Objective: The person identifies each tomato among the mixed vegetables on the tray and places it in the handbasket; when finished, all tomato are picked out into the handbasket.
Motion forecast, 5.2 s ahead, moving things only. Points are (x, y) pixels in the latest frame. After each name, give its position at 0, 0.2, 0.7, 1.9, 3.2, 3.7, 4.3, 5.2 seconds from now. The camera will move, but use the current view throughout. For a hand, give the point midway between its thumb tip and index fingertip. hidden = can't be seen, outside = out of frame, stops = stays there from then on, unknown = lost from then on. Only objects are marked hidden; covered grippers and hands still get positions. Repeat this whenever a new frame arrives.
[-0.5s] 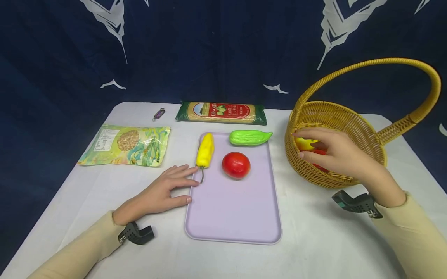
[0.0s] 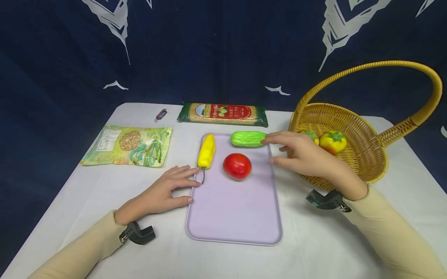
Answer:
red tomato with a yellow patch: (237, 166) (237, 166) (237, 166) (236, 166) (236, 163) (239, 161) (276, 152) (346, 150)
right hand: (271, 153) (264, 154) (246, 162) (240, 168) (241, 165) (243, 162) (281, 153) (353, 150)

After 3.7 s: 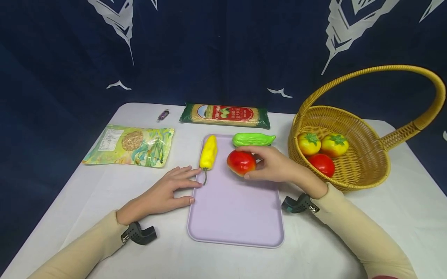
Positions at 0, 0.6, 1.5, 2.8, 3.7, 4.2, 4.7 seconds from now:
red tomato with a yellow patch: (241, 163) (279, 154) (349, 153) (351, 159) (350, 171) (346, 166) (346, 166)
right hand: (245, 164) (283, 155) (356, 152) (356, 158) stops

